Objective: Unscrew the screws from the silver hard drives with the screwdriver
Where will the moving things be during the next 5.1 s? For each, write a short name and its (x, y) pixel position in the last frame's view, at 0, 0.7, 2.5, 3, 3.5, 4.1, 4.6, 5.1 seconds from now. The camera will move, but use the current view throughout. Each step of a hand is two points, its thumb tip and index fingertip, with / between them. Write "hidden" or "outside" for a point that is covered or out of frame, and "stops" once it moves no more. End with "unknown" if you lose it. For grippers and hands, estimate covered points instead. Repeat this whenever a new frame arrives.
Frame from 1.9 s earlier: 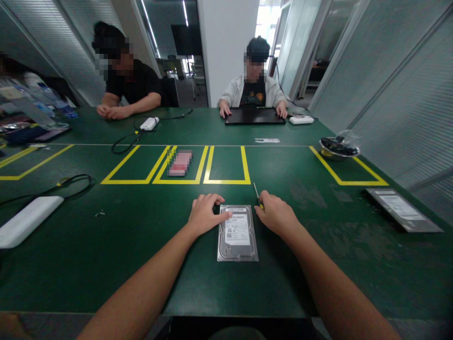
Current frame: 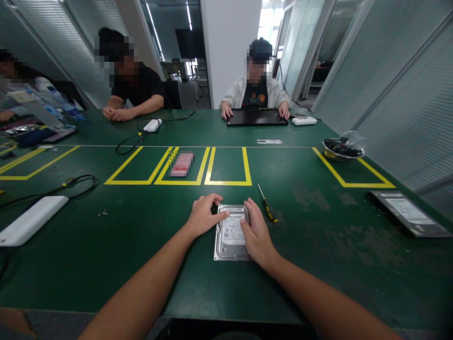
left hand: (226, 213)/(222, 201) (224, 210)/(220, 199) (112, 217)/(106, 210) (102, 222)/(94, 218) (104, 217)/(97, 218) (95, 213)/(93, 223) (168, 194)/(168, 201) (235, 206)/(232, 210)
right hand: (245, 219)/(243, 202) (246, 213)/(242, 198) (249, 209)/(246, 210) stops

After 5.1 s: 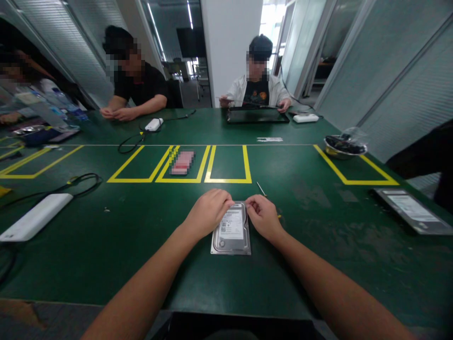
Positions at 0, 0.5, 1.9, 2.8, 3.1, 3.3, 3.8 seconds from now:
left hand: (233, 202)/(230, 206) (229, 204)/(230, 205) (240, 204)/(242, 205) (245, 199)/(248, 200) stops
right hand: (249, 205)/(246, 207) (249, 205)/(246, 207) (243, 235)/(241, 236) stops

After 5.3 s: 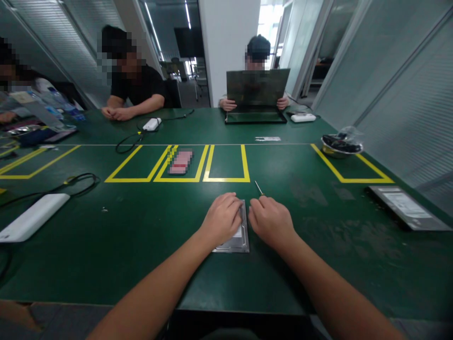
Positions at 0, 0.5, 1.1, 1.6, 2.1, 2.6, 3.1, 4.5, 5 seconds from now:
black and yellow screwdriver: (260, 192) (260, 193) (263, 194) (267, 189) (273, 181) (265, 173) (256, 178) (249, 176) (244, 174)
left hand: (239, 212)/(245, 206) (226, 211)/(235, 214) (223, 210)/(230, 210) (223, 208)/(229, 208) stops
right hand: (253, 208)/(254, 212) (268, 208)/(266, 202) (265, 204)/(262, 199) (262, 196)/(264, 184) (272, 186)/(275, 172) (267, 178)/(275, 162) (260, 180)/(263, 168) (255, 176)/(253, 167) (249, 173)/(247, 165)

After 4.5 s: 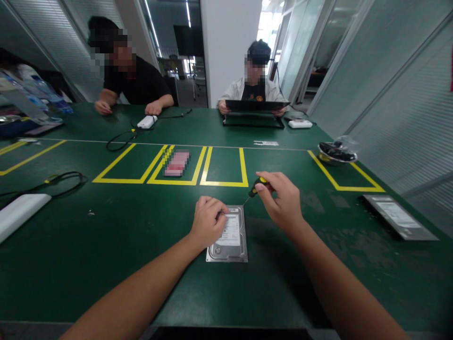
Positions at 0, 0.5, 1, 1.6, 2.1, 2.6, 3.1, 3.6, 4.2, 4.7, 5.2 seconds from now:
right hand: (259, 185)/(256, 175) (253, 181)/(250, 173) (249, 179)/(246, 178) (251, 177)/(249, 175) (253, 177)/(253, 173) (253, 179)/(250, 173) (249, 178)/(248, 173) (250, 177)/(249, 175) (258, 177)/(246, 174) (251, 179)/(246, 180) (256, 181)/(244, 176)

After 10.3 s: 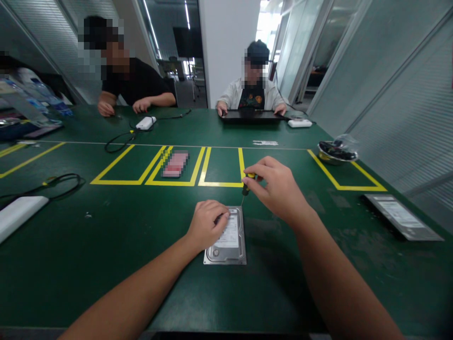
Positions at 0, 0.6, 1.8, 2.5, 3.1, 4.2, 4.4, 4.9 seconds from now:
left hand: (227, 214)/(230, 217) (236, 215)/(232, 214) (242, 209)/(240, 198) (242, 211)/(240, 197) stops
right hand: (245, 178)/(244, 175) (244, 181)/(247, 178) (249, 182)/(253, 178) (252, 180)/(250, 178) (252, 179)/(250, 179) (256, 178)/(243, 176) (251, 179)/(247, 175) (247, 178)/(244, 175)

